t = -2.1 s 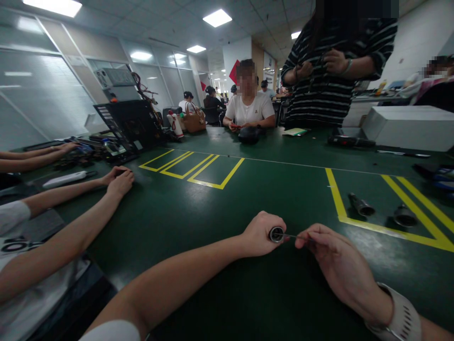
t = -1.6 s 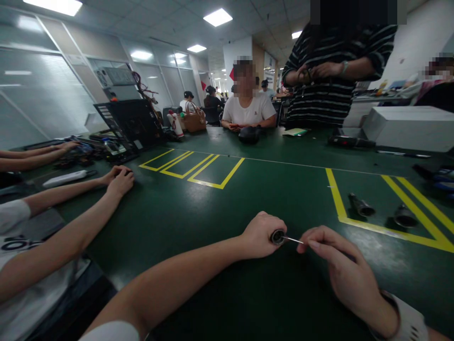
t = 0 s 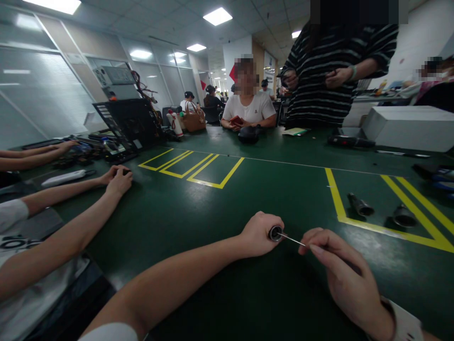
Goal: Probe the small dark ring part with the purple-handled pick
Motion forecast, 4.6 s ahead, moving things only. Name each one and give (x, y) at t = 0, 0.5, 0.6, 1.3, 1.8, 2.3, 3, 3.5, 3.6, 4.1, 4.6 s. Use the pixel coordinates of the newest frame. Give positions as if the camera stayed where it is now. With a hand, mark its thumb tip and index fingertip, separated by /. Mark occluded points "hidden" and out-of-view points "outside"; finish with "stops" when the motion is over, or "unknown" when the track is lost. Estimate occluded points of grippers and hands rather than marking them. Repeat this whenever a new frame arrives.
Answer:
purple-handled pick: (305, 245) (301, 238) (300, 238) (299, 237) (299, 238) (299, 239) (304, 239) (298, 235) (297, 236) (299, 238) (299, 243)
right hand: (311, 244)/(306, 254) (310, 234)/(306, 242) (310, 233)/(306, 240) (309, 231)/(305, 237) (308, 234)/(304, 239) (308, 237)/(303, 241) (315, 233)/(312, 239) (309, 234)/(304, 239) (308, 231)/(303, 236) (310, 236)/(305, 241) (303, 243)/(300, 253)

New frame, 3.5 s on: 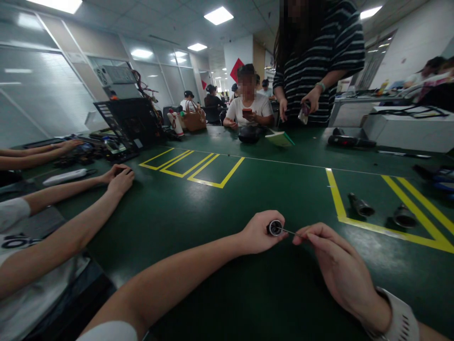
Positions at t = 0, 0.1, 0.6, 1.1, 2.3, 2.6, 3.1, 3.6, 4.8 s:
purple-handled pick: (298, 235) (297, 235) (299, 237) (298, 243) (303, 238) (299, 239) (295, 234) (297, 236) (297, 248)
dark metal cylindrical part: (275, 227) (274, 228) (273, 228) (276, 232) (274, 229) (273, 230) (272, 227) (272, 228) (281, 240)
left hand: (289, 237)/(281, 232) (290, 238)/(279, 232) (289, 236)/(279, 232) (288, 241)/(284, 236) (289, 238)/(282, 234) (287, 238)/(282, 235) (288, 236)/(280, 232) (289, 237)/(280, 234) (285, 258)/(298, 224)
right hand: (309, 233)/(304, 238) (308, 231)/(303, 236) (310, 235)/(305, 240) (303, 242)/(300, 253) (313, 236)/(309, 241) (304, 236)/(298, 242) (304, 231)/(299, 235) (308, 232)/(304, 237) (290, 256)/(282, 250)

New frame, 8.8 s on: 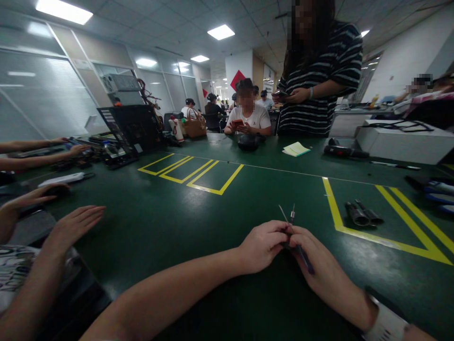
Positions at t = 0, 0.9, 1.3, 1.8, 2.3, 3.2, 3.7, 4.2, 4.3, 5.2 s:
purple-handled pick: (299, 248) (304, 239) (323, 251) (322, 248) (329, 256) (332, 256) (331, 256) (327, 255) (329, 255) (320, 252)
dark metal cylindrical part: (289, 230) (280, 234) (275, 224) (279, 229) (281, 231) (288, 237) (282, 230) (278, 223) (277, 223) (280, 227)
left hand: (286, 246)/(294, 247) (286, 244)/(292, 229) (279, 235)/(283, 219) (280, 240)/(290, 226) (280, 241)/(292, 230) (287, 247)/(299, 235) (284, 239)/(289, 224) (278, 231)/(282, 216) (277, 231)/(281, 215) (282, 234)/(283, 219)
right hand: (296, 251)/(286, 249) (297, 244)/(293, 239) (314, 240)/(312, 257) (307, 236)/(307, 254) (309, 238)/(314, 261) (317, 239)/(325, 264) (314, 239)/(324, 265) (306, 237)/(316, 264) (312, 238)/(318, 263) (308, 239)/(307, 257)

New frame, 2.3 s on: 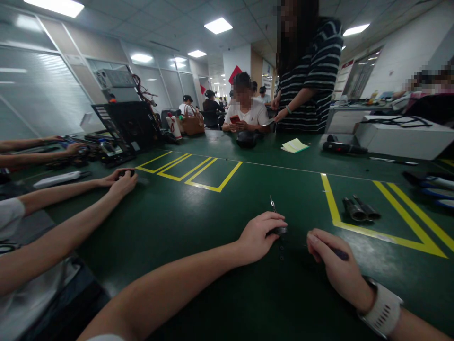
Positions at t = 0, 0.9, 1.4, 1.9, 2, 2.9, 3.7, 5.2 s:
purple-handled pick: (326, 251) (330, 251) (329, 252) (325, 250) (326, 250) (318, 247) (309, 256) (322, 258)
left hand: (278, 237)/(291, 227) (285, 243)/(297, 231) (282, 235)/(287, 220) (276, 227)/(280, 212) (275, 227)/(279, 211) (280, 231)/(281, 215) (275, 228)/(277, 218) (276, 225)/(278, 211)
right hand: (307, 234)/(312, 256) (314, 234)/(322, 259) (312, 235)/(322, 260) (304, 233)/(314, 259) (310, 233)/(315, 258) (306, 235)/(304, 252) (295, 248)/(294, 261) (305, 237)/(314, 266)

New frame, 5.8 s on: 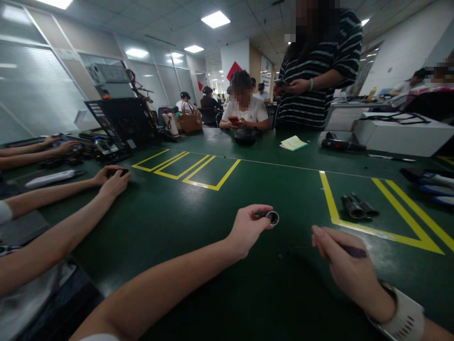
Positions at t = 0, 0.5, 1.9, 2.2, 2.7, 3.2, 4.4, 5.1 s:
purple-handled pick: (333, 250) (328, 247) (320, 256) (319, 263) (315, 264) (313, 266) (309, 268) (306, 272)
dark metal cylindrical part: (272, 218) (274, 222) (275, 225) (275, 227) (277, 226) (277, 227) (278, 222) (273, 228)
left hand: (271, 223)/(274, 208) (274, 227)/(277, 212) (278, 229)/(280, 216) (279, 229)/(280, 217) (278, 234)/(287, 220) (281, 236)/(287, 220) (282, 233)/(280, 217) (276, 228)/(278, 220)
right hand: (313, 228)/(322, 256) (307, 226)/(319, 254) (307, 244)/(306, 261) (305, 249)/(305, 267) (298, 249)/(303, 270) (295, 253)/(299, 271) (296, 259)/(294, 271) (294, 263)/(293, 278)

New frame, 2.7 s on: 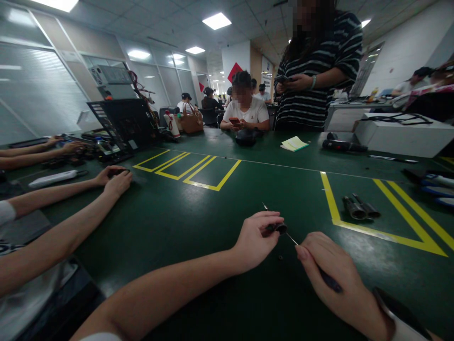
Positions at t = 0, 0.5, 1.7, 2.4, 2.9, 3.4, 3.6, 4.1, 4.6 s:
purple-handled pick: (316, 265) (313, 267) (310, 269) (307, 273) (306, 274) (307, 272) (307, 272) (307, 270) (309, 274)
left hand: (279, 235)/(288, 221) (282, 237)/(288, 221) (283, 234)/(281, 218) (277, 229)/(278, 221) stops
right hand: (299, 250)/(304, 271) (296, 254)/(299, 272) (296, 260)/(294, 272) (295, 264)/(294, 279) (293, 264)/(291, 279) (294, 262)/(291, 276) stops

